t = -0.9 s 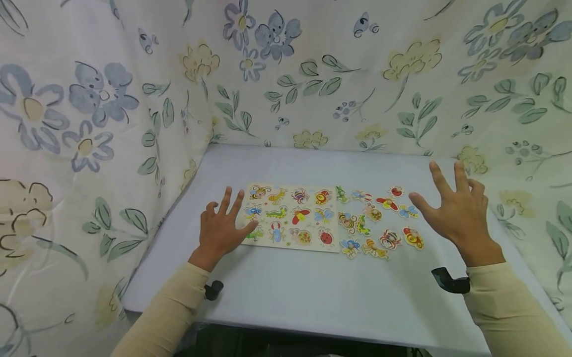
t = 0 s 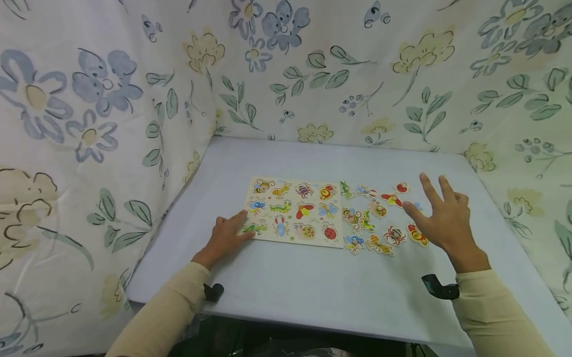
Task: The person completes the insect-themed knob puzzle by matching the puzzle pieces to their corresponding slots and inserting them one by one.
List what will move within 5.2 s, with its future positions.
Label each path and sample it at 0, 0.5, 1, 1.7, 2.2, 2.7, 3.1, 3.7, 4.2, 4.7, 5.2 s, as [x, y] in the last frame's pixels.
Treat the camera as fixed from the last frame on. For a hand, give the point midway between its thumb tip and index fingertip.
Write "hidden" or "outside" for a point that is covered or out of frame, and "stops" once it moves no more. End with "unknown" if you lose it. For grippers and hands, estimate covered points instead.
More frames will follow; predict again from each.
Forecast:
right hand: [417, 189] [410, 194] [415, 201] [419, 210] [420, 214] [413, 214] [405, 212] [396, 213] [388, 212] [375, 211] [359, 210]

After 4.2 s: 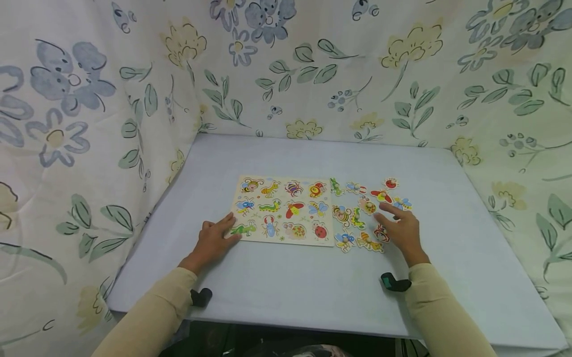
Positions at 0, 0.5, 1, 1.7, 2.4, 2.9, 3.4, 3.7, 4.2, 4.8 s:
bee puzzle piece: [341, 213] [341, 213] [341, 213] [341, 213] [337, 214] [332, 213] [328, 215] [324, 214] [301, 203] [271, 191]
right hand: [378, 209] [365, 209] [349, 208] [339, 211] [339, 212] [333, 212] [329, 216] [324, 212] [302, 200] [272, 186]

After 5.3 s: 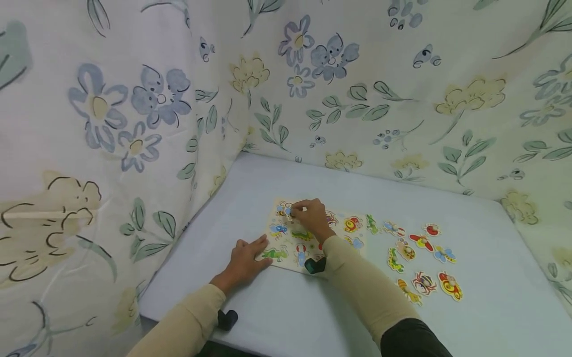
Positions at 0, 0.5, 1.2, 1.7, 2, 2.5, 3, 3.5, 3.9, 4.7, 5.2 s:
right hand: [291, 209] [282, 208] [281, 209] [285, 207] [296, 205] [314, 207] [355, 227] [390, 246] [405, 263] [411, 282] [409, 285]

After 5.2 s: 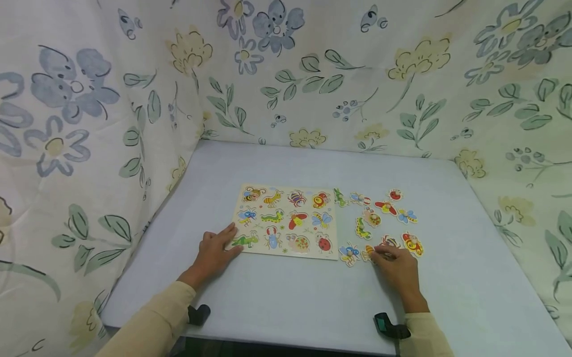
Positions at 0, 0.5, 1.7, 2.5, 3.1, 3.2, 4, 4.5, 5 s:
orange ant puzzle piece: [371, 254] [368, 251] [322, 211] [288, 198] [269, 197] stops
right hand: [374, 254] [372, 249] [325, 208] [289, 193] [269, 193] [268, 194] [266, 200] stops

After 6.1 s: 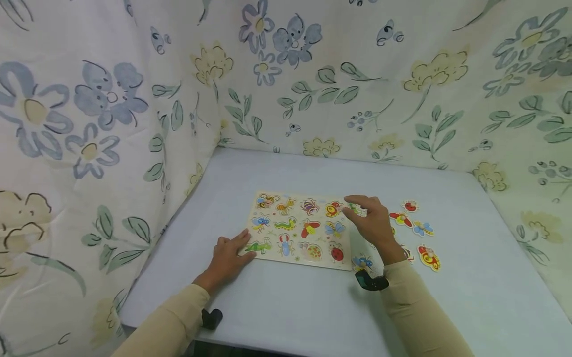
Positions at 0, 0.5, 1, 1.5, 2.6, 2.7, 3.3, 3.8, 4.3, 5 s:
spider puzzle piece: [407, 253] [407, 253] [407, 253] [402, 254] [396, 246] [395, 241] [366, 212] [336, 195] [318, 194] [310, 203]
right hand: [344, 204] [384, 225] [400, 243] [401, 250] [400, 247] [398, 243] [369, 211] [338, 195] [318, 193] [310, 201]

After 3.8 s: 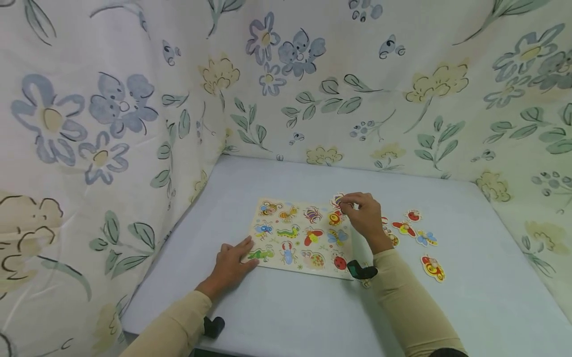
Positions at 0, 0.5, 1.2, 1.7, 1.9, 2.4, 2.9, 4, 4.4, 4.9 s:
spider puzzle piece: [340, 202] [322, 201] [313, 210] [312, 214] stops
right hand: [342, 202] [322, 201] [313, 208] [311, 213] [310, 213] [310, 215] [319, 208] [423, 191] [446, 216] [441, 251]

